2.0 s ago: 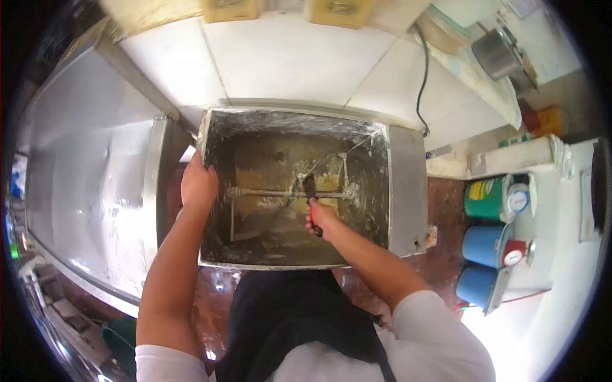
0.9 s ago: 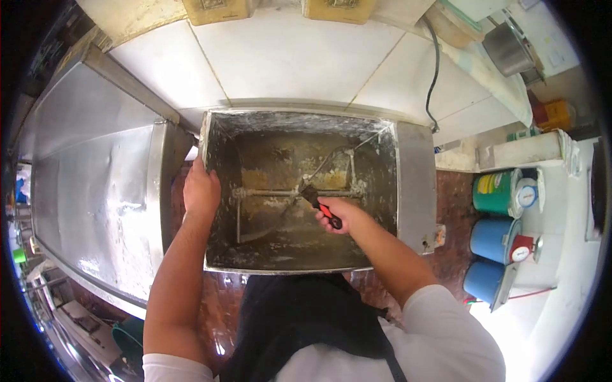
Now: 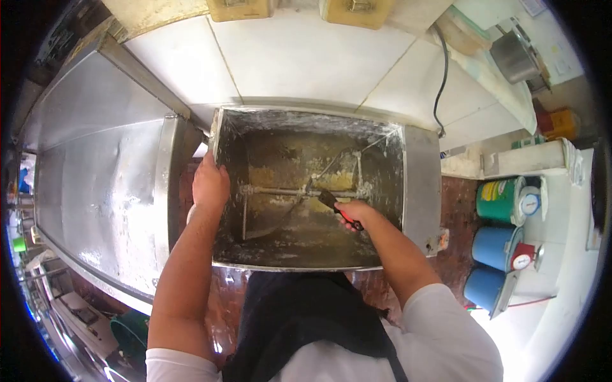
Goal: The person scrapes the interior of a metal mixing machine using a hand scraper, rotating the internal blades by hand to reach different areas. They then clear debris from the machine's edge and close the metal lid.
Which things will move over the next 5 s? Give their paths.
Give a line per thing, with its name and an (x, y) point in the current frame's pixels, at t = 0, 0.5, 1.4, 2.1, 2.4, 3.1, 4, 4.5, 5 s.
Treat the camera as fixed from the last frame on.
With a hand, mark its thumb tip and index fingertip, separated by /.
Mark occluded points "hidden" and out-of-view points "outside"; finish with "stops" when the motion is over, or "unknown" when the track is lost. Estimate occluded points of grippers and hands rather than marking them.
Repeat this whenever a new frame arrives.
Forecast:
hand scraper with red and black handle: (338, 208) (333, 206) (329, 194) (337, 193) (328, 193) (316, 214) (289, 198) (282, 207) (290, 189)
left hand: (221, 166)/(210, 151) (222, 166)/(211, 152) (221, 166)/(210, 151) (219, 165)/(208, 152) (220, 166)/(210, 152) (219, 166)/(207, 149) (217, 179)/(203, 169) (205, 226)/(188, 215) (206, 225)/(189, 216)
right hand: (335, 203)/(340, 215) (331, 203)/(332, 216) (326, 194)/(337, 202) (338, 187)/(350, 190) (325, 189)/(338, 200) (316, 217)/(318, 215) (297, 194)/(299, 189) (287, 197)/(285, 193) (290, 182)/(292, 175)

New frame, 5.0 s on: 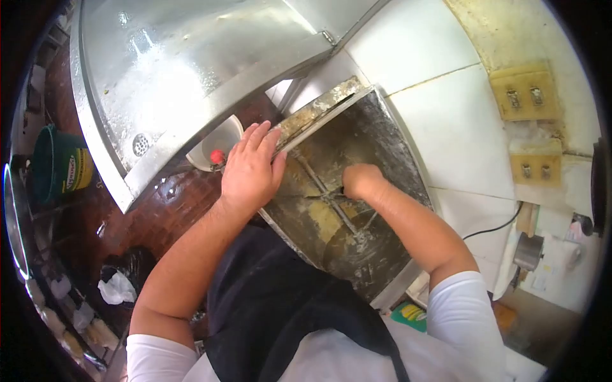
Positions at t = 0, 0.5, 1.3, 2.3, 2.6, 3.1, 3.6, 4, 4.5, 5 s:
hand scraper with red and black handle: (343, 191) (358, 192) (348, 188) (332, 179) (336, 185) (345, 184) (339, 188) (333, 176) (317, 175) (321, 204)
right hand: (352, 188)/(354, 183) (359, 187)/(366, 193) (354, 180)/(357, 178) (342, 177)/(342, 173) (344, 181)/(347, 176) (353, 182)/(351, 179) (350, 183)/(351, 183) (346, 169)/(344, 166) (327, 176)/(331, 174) (325, 209)/(325, 215)

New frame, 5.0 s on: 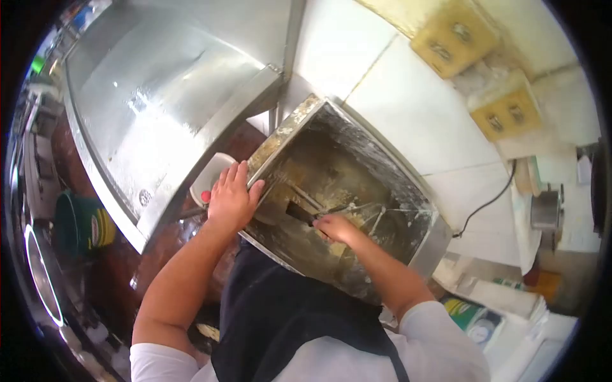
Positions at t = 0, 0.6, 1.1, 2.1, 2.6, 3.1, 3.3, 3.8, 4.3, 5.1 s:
hand scraper with red and black handle: (312, 220) (303, 200) (290, 190) (321, 215) (302, 199) (292, 202) (310, 209) (298, 207) (298, 210) (297, 214)
left hand: (258, 181)/(243, 161) (271, 172)/(256, 147) (273, 174)/(258, 148) (271, 174)/(261, 151) stops
right hand: (315, 223)/(319, 229) (306, 200)/(302, 206) (284, 194)/(282, 196) (319, 218)/(317, 223) (301, 203)/(299, 208) (289, 206)/(290, 209) (307, 214)/(306, 217) (298, 213)/(301, 210) (297, 217)/(299, 213) (295, 213)/(293, 214)

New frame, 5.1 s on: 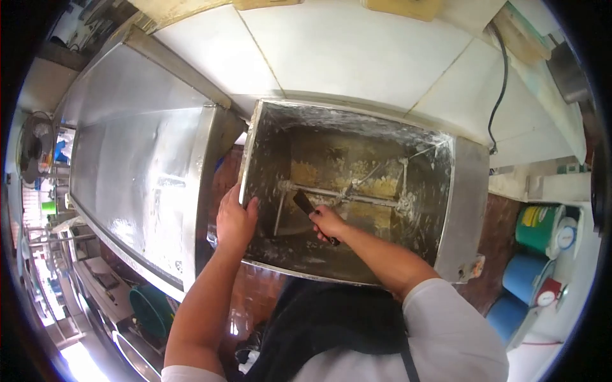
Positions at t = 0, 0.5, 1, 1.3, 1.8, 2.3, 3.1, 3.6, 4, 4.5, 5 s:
hand scraper with red and black handle: (313, 213) (304, 208) (297, 204) (309, 194) (289, 190) (297, 196) (299, 205) (306, 199) (304, 195) (305, 190) (301, 207)
right hand: (309, 214)/(310, 215) (301, 205)/(302, 211) (295, 197)/(294, 205) (303, 191)/(308, 194) (297, 204)/(297, 191) (297, 207)/(300, 199) (296, 202)/(298, 212) (304, 195)/(308, 207) (299, 193)/(302, 201) (303, 189)/(305, 196) (295, 204)/(298, 209)

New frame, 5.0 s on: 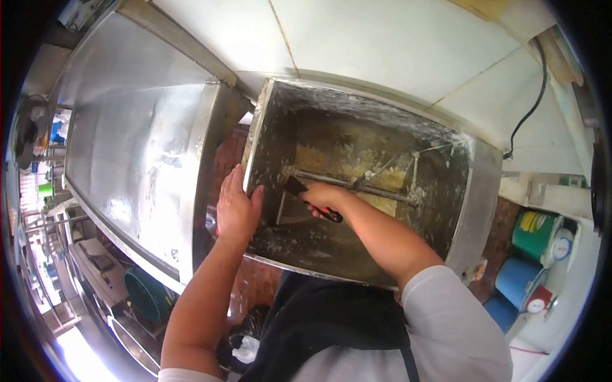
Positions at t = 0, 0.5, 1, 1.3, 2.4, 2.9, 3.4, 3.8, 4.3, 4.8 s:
hand scraper with red and black handle: (307, 196) (301, 168) (294, 174) (309, 178) (321, 190) (312, 179) (303, 171) (305, 177) stops
right hand: (301, 192)/(304, 198) (304, 175)/(307, 181) (299, 190)/(299, 192) (301, 174)/(305, 184) (323, 204)/(315, 178) (326, 194)/(310, 179) (312, 185)/(304, 178) (318, 194)/(303, 179) (317, 194)/(305, 183) (321, 189)/(305, 176)

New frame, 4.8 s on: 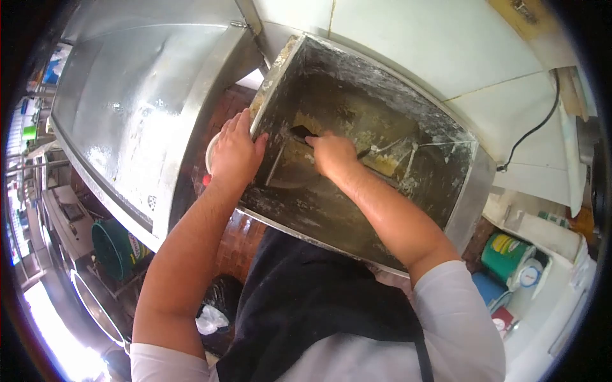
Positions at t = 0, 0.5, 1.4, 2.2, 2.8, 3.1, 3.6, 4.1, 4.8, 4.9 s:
hand scraper with red and black handle: (310, 138) (308, 142) (296, 148) (298, 161) (286, 191) (345, 189) (371, 135) (363, 142) (350, 137) (344, 141)
left hand: (261, 135)/(245, 108) (262, 134)/(245, 108) (263, 135)/(245, 109) (265, 134)/(247, 109) (264, 123)/(248, 111) (262, 124)/(246, 112) (249, 162)/(229, 139) (241, 157)/(222, 137) stops
right hand: (323, 154)/(309, 139) (318, 159)/(309, 147) (311, 153)/(311, 152) (310, 168)/(307, 161) (295, 203)/(294, 200) (350, 197)/(350, 188) (385, 135)/(382, 131) (369, 139)/(364, 134) (358, 128)/(351, 128) (351, 127)/(350, 127)

